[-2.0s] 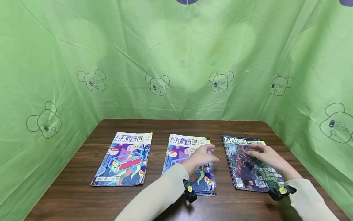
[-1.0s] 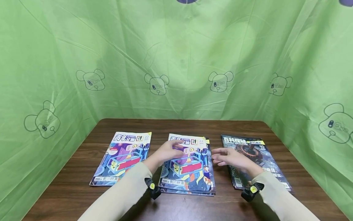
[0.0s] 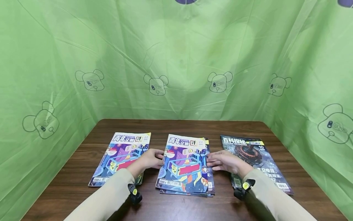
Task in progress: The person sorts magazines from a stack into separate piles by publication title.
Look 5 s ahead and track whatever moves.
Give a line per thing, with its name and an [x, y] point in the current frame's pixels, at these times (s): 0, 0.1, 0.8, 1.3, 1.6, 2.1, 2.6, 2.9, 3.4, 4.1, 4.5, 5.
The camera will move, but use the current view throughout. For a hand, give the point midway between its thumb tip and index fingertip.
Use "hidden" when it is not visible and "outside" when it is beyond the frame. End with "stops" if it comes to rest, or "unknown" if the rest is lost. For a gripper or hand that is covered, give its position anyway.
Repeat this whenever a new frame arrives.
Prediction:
colorful cartoon-cover magazine: [184, 162] [184, 162] [184, 162] [184, 162] [184, 162] [176, 160] [161, 156] [151, 157] [134, 156] [123, 159] stops
left hand: [163, 160] [163, 161] [164, 160] [165, 158] [164, 157] [156, 154] [142, 148] [131, 148] [113, 147] [103, 151] [101, 153] [100, 153]
right hand: [208, 158] [207, 159] [206, 157] [206, 158] [205, 158] [197, 155] [182, 152] [172, 152] [155, 151] [143, 152] stops

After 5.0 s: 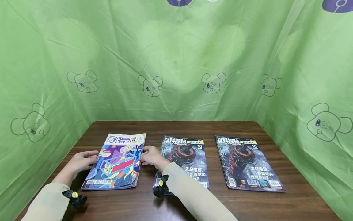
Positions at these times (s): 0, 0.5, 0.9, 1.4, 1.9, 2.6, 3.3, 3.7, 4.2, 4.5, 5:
left hand: [94, 156] [102, 149] [118, 147] [131, 150] [144, 157] [155, 162] [157, 165] [158, 166] [159, 165] [159, 165] [161, 163]
right hand: [139, 155] [146, 152] [158, 150] [173, 153] [187, 157] [202, 160] [206, 161] stops

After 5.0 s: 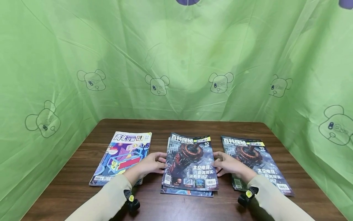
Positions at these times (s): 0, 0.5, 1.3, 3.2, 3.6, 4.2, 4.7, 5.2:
dark sci-fi cover magazine: [190, 161] [192, 159] [205, 155] [253, 163] stops
left hand: [167, 162] [168, 160] [182, 155] [232, 170] [233, 171] [224, 163] [205, 159] [189, 158]
right hand: [211, 161] [213, 159] [228, 153] [278, 165] [278, 164] [266, 158] [240, 153] [221, 156]

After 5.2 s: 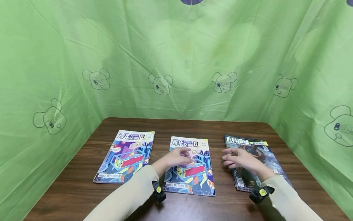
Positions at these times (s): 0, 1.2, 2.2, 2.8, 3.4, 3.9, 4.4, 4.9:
colorful cartoon-cover magazine: [189, 164] [189, 164] [189, 165] [189, 166] [190, 164] [182, 160] [167, 154] [148, 151]
left hand: [191, 157] [169, 157] [168, 157] [171, 156] [171, 156] [163, 150] [147, 144] [127, 141]
right hand: [224, 156] [211, 161] [209, 159] [207, 157] [208, 157] [202, 154] [186, 149] [166, 147]

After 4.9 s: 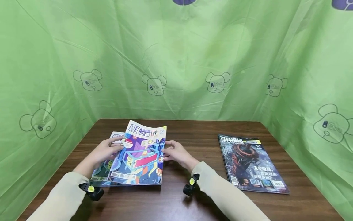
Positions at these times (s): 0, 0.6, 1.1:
colorful cartoon-cover magazine: [142, 153] [125, 154] [121, 158]
left hand: [121, 143] [105, 145] [100, 151]
right hand: [161, 148] [145, 148] [142, 152]

